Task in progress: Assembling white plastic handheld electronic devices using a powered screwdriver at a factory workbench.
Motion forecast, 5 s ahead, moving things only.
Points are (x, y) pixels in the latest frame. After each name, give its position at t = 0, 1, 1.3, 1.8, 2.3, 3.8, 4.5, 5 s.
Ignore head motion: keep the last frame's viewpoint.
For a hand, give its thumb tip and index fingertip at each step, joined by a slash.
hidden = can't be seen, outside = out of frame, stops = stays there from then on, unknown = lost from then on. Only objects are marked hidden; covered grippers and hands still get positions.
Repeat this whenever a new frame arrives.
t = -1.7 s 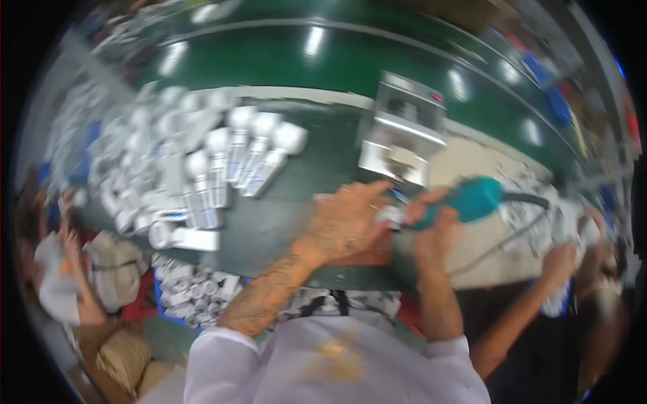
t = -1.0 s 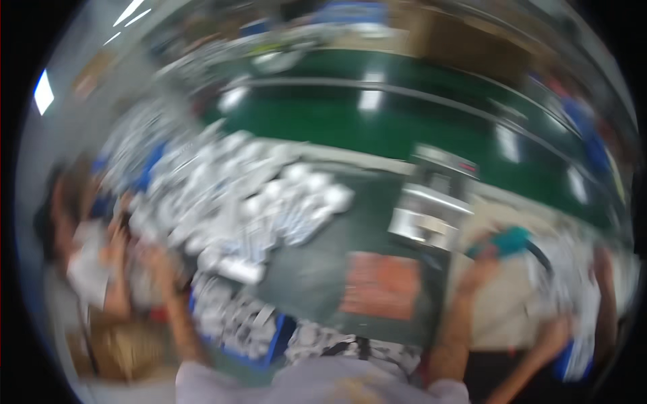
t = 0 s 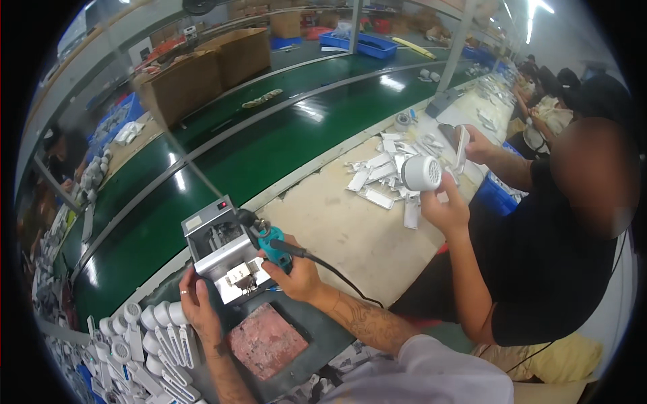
teal electric screwdriver: (275, 248) (280, 248) (278, 251) (275, 250) (271, 252) (265, 252) (256, 257) (263, 256)
left hand: (198, 283)/(192, 268) (208, 284)/(215, 286) (209, 284)/(216, 298) (209, 283)/(215, 301) (208, 284)/(216, 298) (205, 285)/(216, 286) (197, 288)/(207, 290) (202, 285)/(212, 287)
right hand: (265, 261)/(268, 239) (265, 264)/(267, 235) (261, 266)/(266, 239) (260, 266)/(265, 238) (261, 267)/(264, 239) (260, 271)/(264, 231) (253, 274)/(265, 225) (262, 276)/(266, 229)

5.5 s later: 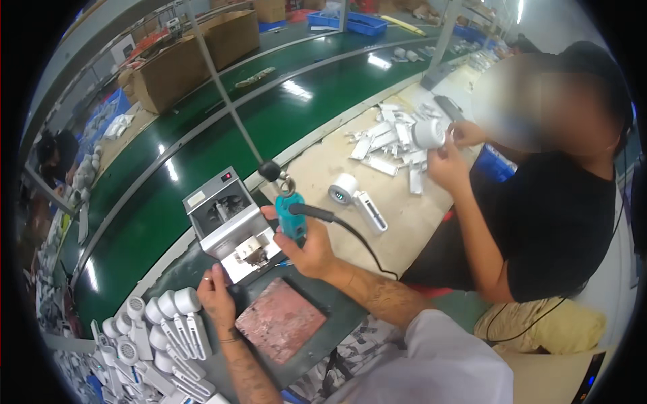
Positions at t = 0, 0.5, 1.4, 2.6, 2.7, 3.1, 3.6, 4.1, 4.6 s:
teal electric screwdriver: (291, 218) (286, 226) (417, 239) (243, 225) (246, 224) (275, 245) (274, 249) (259, 225) (252, 232)
white handheld fan: (359, 200) (359, 200) (352, 201) (294, 298) stops
left hand: (215, 266)/(224, 283) (214, 271)/(223, 289) (368, 202)/(349, 192) (303, 305)/(283, 289) (302, 303)/(283, 287) (299, 300)/(280, 284) (300, 303)/(281, 290) (296, 302)/(278, 287) (290, 303)/(277, 291)
right hand: (275, 239)/(276, 208) (272, 244)/(277, 207) (400, 262)/(401, 238) (228, 249)/(229, 236) (231, 247)/(234, 238) (264, 268)/(256, 249) (261, 272)/(263, 264) (244, 251)/(238, 234) (233, 251)/(237, 245)

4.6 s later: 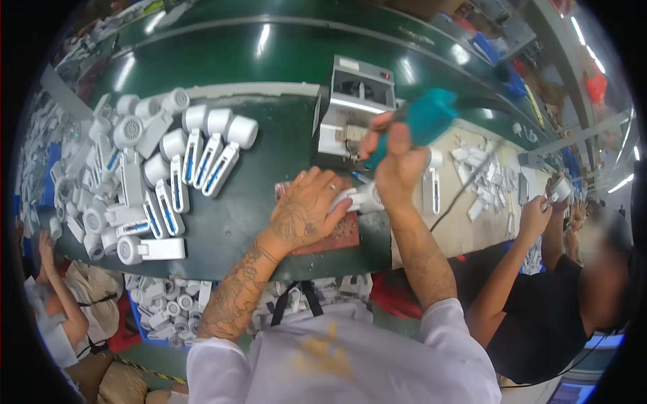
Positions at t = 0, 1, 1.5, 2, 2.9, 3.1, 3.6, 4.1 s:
teal electric screwdriver: (417, 125) (418, 168) (453, 159) (413, 145) (408, 147) (405, 148) stops
white handheld fan: (353, 199) (348, 203) (209, 196) hidden hidden hidden hidden hidden
left hand: (347, 206)/(341, 187) (347, 212)/(352, 191) (207, 225)/(190, 207) (69, 252)/(60, 249) (286, 128)/(290, 122) (287, 132)/(292, 129) (286, 138)/(279, 136) (289, 137)/(280, 138)
right hand: (399, 122)/(378, 122) (405, 177)/(384, 167) (447, 151)/(437, 139) (391, 145)/(395, 133) (396, 150)/(401, 139) (393, 151)/(397, 141) (386, 154)/(392, 141) (391, 153)/(393, 142)

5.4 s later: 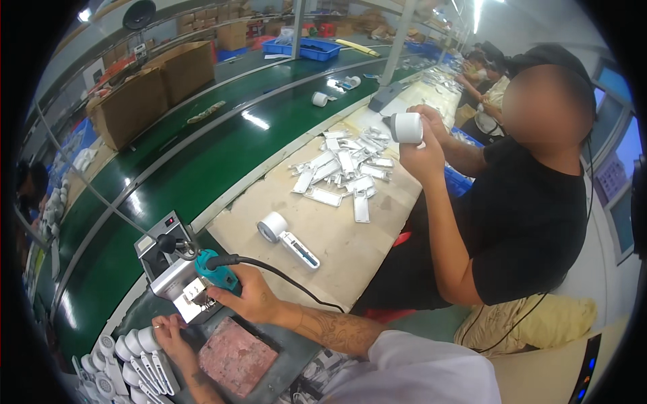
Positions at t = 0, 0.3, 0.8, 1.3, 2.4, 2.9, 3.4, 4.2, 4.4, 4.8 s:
teal electric screwdriver: (218, 272) (218, 269) (223, 269) (222, 267) (217, 272) (221, 271) (217, 267) (339, 271) (357, 269) (347, 264)
white handheld fan: (288, 239) (288, 239) (288, 239) (288, 239) (288, 239) (288, 239) (288, 239) (288, 239) (287, 240) (272, 298)
left hand: (171, 317)/(170, 322) (174, 318)/(173, 315) (172, 315)/(178, 316) (173, 314)/(180, 316) (172, 315)/(179, 319) (175, 315)/(181, 318) (176, 313)/(178, 314) (285, 248)/(268, 247) (305, 239)/(281, 237) (274, 309)/(263, 303)
right hand: (210, 292)/(210, 272) (212, 289)/(212, 272) (212, 288)/(214, 269) (214, 287)/(214, 269) (211, 291)/(208, 269) (213, 290)/(211, 269) (211, 285)/(212, 257) (322, 296)/(321, 273) (344, 290)/(339, 267) (330, 282)/(321, 260)

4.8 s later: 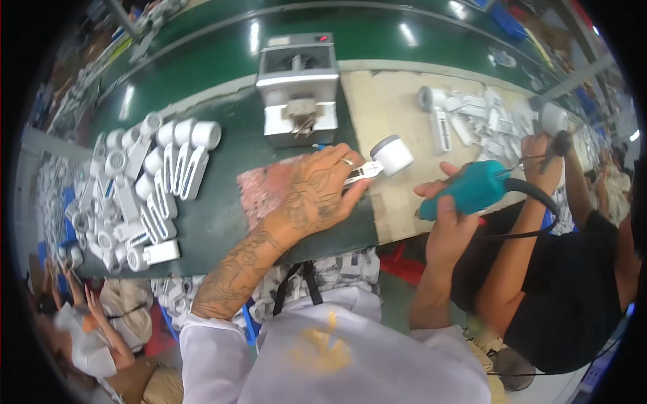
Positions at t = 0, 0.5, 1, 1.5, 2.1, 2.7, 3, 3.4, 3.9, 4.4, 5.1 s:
teal electric screwdriver: (467, 190) (352, 73) (323, 73) (330, 102) (328, 67) (345, 113) (345, 122) (329, 117) (377, 100) (426, 104) (402, 115)
white handheld fan: (368, 170) (315, 185) (307, 174) (306, 176) (310, 176) (307, 174) (305, 176) (296, 178) (301, 196) (131, 215) hidden
left hand: (364, 180)/(359, 167) (305, 187)/(306, 171) (308, 185)/(300, 162) (308, 186)/(299, 165) (304, 183)/(300, 161) (304, 183)/(300, 165) (304, 185)/(301, 165) (297, 184)/(296, 163) (290, 215)/(286, 192) (136, 231)/(138, 225) (99, 232)/(92, 225)
right hand: (443, 192)/(445, 169) (325, 75)/(315, 77) (299, 78)/(297, 89) (305, 109)/(304, 119) (295, 79)/(297, 79) (317, 124)/(311, 120) (318, 136)/(313, 135) (304, 131)/(299, 134) (362, 106)/(379, 90) (414, 97)/(404, 88) (379, 119)/(375, 111)

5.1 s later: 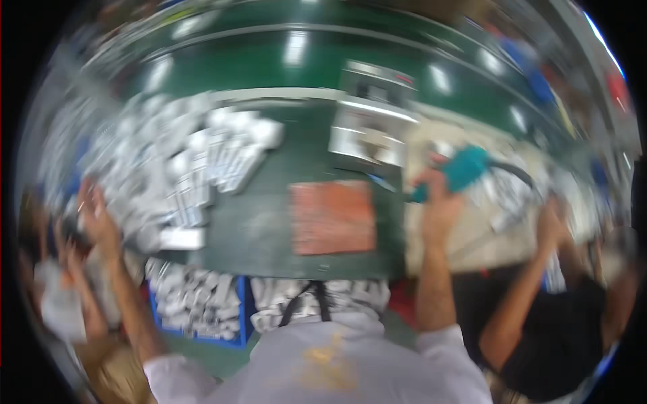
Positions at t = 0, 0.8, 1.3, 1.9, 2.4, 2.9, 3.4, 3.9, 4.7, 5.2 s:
teal electric screwdriver: (455, 173) (495, 251) (461, 227) (449, 219) (448, 212) (459, 210) (493, 172) (436, 120) (445, 163) (464, 135)
white handheld fan: hidden (449, 168) (392, 209) (387, 210) (385, 211) (382, 215) (387, 212) (373, 215) stops
left hand: (101, 196)/(95, 185) (445, 182)/(432, 169) (378, 224)/(384, 206) (374, 223)/(374, 208) (370, 222)/(373, 210) (363, 214)/(365, 203) (368, 210)/(376, 198) (368, 215)/(370, 203) stops
right hand: (437, 171)/(430, 161) (475, 253)/(480, 231) (442, 237)/(445, 216) (429, 228)/(424, 224) (431, 224)/(429, 212) (445, 219)/(440, 203) (474, 174)/(445, 159) (414, 121)/(397, 118) (426, 160)/(404, 164) (447, 129)/(415, 123)

